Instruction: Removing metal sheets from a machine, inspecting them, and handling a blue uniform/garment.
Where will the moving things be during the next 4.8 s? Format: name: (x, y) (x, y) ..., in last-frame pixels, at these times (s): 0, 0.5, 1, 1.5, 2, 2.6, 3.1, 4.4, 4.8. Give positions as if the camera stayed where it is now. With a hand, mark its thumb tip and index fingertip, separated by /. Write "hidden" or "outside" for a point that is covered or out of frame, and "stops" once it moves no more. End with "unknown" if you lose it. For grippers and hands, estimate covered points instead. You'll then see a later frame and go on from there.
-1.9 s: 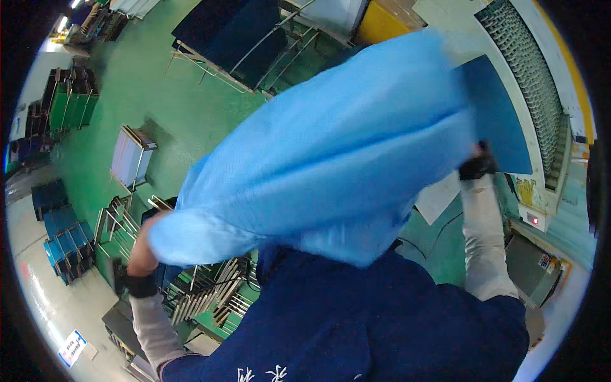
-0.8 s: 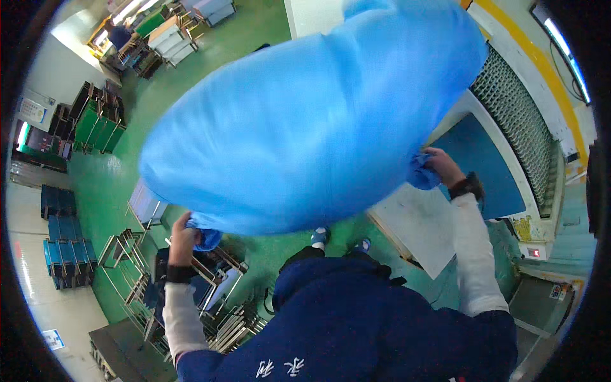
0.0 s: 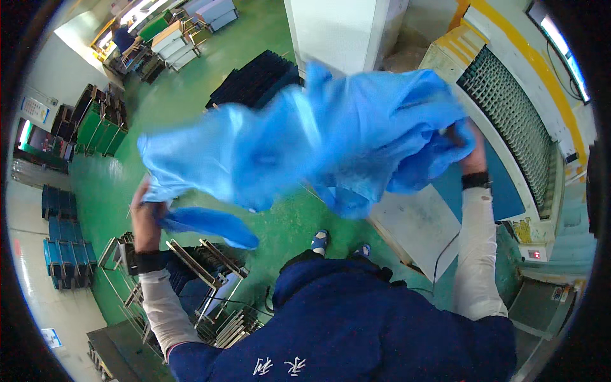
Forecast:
light blue uniform jacket: (310, 138) (308, 163) (323, 148) (385, 172) (440, 211) (488, 237) (461, 217) (410, 218) (412, 216)
left hand: (155, 202)/(156, 189) (163, 205)/(165, 192) (158, 191)/(163, 180) (150, 159)/(164, 161) (230, 103)/(246, 114) (382, 83)/(395, 98) (418, 145)/(418, 153) (369, 216)/(372, 205) (375, 213)/(375, 208)
right hand: (454, 122)/(445, 113) (453, 132)/(441, 120) (469, 134)/(461, 127) (531, 176)/(518, 167) (528, 266)/(519, 246) (537, 288)/(539, 278) (498, 238)/(495, 235) (428, 264)/(431, 267) (421, 246)/(420, 245)

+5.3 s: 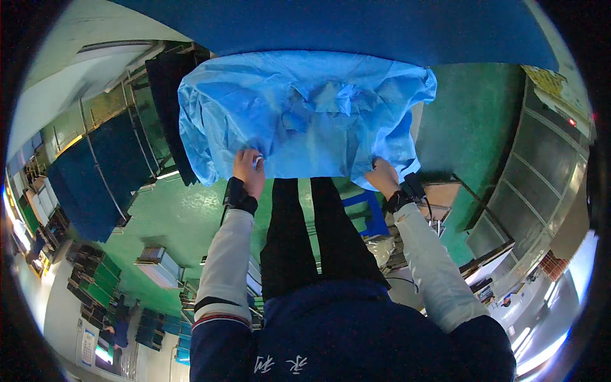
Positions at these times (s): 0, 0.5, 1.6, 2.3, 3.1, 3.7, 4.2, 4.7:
light blue uniform jacket: (307, 115) (305, 111) (314, 114) (322, 114) (321, 116) (321, 116) (325, 113) (328, 112)
left hand: (260, 160)/(256, 157) (257, 163)/(255, 158) (332, 165)/(328, 163) (308, 158)/(305, 157) (325, 160)/(321, 160) (326, 159)/(324, 154) (317, 151)/(324, 148) (337, 135)/(343, 135)
right hand: (368, 173)/(373, 164) (338, 125)/(343, 104) (339, 149)/(354, 138) (375, 135)/(370, 137) (371, 142)/(374, 140) (346, 166)/(348, 161) (355, 172)/(355, 168) (345, 164)/(345, 165)

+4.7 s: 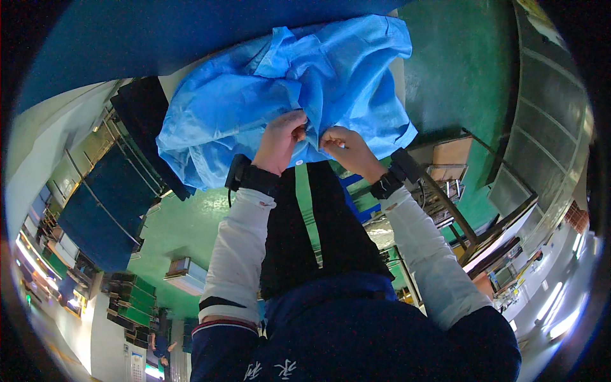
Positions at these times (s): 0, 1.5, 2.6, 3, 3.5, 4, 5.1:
left hand: (304, 118)/(312, 116) (260, 93)/(261, 96) (291, 165)/(288, 161) (296, 165)/(293, 162) (318, 157)/(312, 158) (320, 157)/(314, 156) (320, 156)/(319, 156)
right hand: (324, 147)/(325, 148) (316, 128)/(322, 122) (310, 147)/(314, 142) (312, 149)/(315, 144) (327, 159)/(331, 155) (325, 154)/(327, 151) (324, 156)/(327, 152)

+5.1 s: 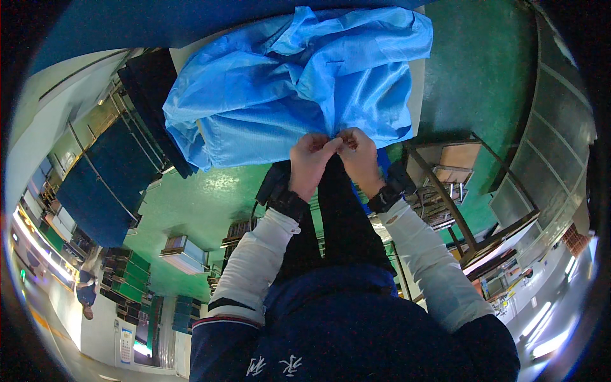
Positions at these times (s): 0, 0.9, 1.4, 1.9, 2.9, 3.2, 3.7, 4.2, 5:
light blue uniform jacket: (302, 84) (301, 83) (301, 82) (301, 82) (297, 116) (265, 227) outside hidden hidden
left hand: (332, 143)/(331, 143) (331, 139)/(322, 144) (327, 139)/(324, 137) (336, 146)/(326, 141) (110, 164)/(107, 164) (69, 249)/(63, 238) (89, 304)/(70, 286) unknown
right hand: (336, 143)/(338, 140) (339, 145)/(343, 142) (336, 138)/(341, 139) (342, 125)/(345, 130) (487, 97)/(489, 65) (541, 202)/(545, 163) unknown

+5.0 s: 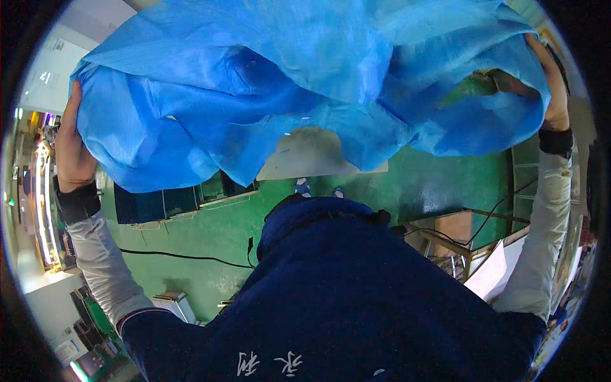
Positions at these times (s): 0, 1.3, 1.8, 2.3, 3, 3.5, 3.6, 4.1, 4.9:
light blue uniform jacket: (310, 76) (319, 83) (322, 121) (320, 132) (315, 143) stops
left hand: (80, 96)/(93, 79) (206, 54)/(223, 63) (251, 98)/(251, 99) (283, 170)/(280, 169) (307, 194)/(310, 188) (320, 191)/(315, 188) (317, 192)/(314, 189) (320, 186)/(319, 185) (308, 180)/(307, 182)
right hand: (524, 56)/(515, 35) (442, 42)/(430, 46) (382, 98)/(387, 96) (368, 137)/(373, 134) (332, 172)/(338, 176) (325, 157)/(327, 163) (324, 151)/(325, 156) (319, 180)/(328, 181) (335, 179)/(337, 181)

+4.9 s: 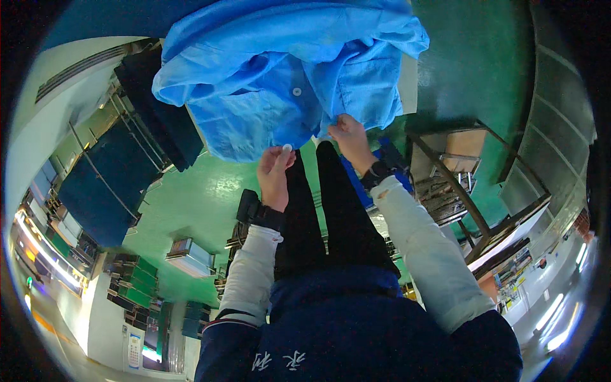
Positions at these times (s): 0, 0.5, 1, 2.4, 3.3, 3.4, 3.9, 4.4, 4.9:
left hand: (287, 149)/(286, 151) (302, 144)/(300, 145) (320, 129)/(320, 134) (308, 149)/(310, 151) (309, 143)/(310, 145) (310, 143)/(311, 145) (309, 138)/(311, 141) (307, 140)/(309, 141) (340, 159)/(340, 163)
right hand: (329, 127)/(332, 128) (368, 137)/(371, 140) (348, 133)/(359, 141) (319, 148)/(324, 147) (335, 165)/(328, 135) (334, 166)/(326, 134) (325, 166)/(316, 123) (336, 142)/(332, 129) (335, 123)/(333, 107)

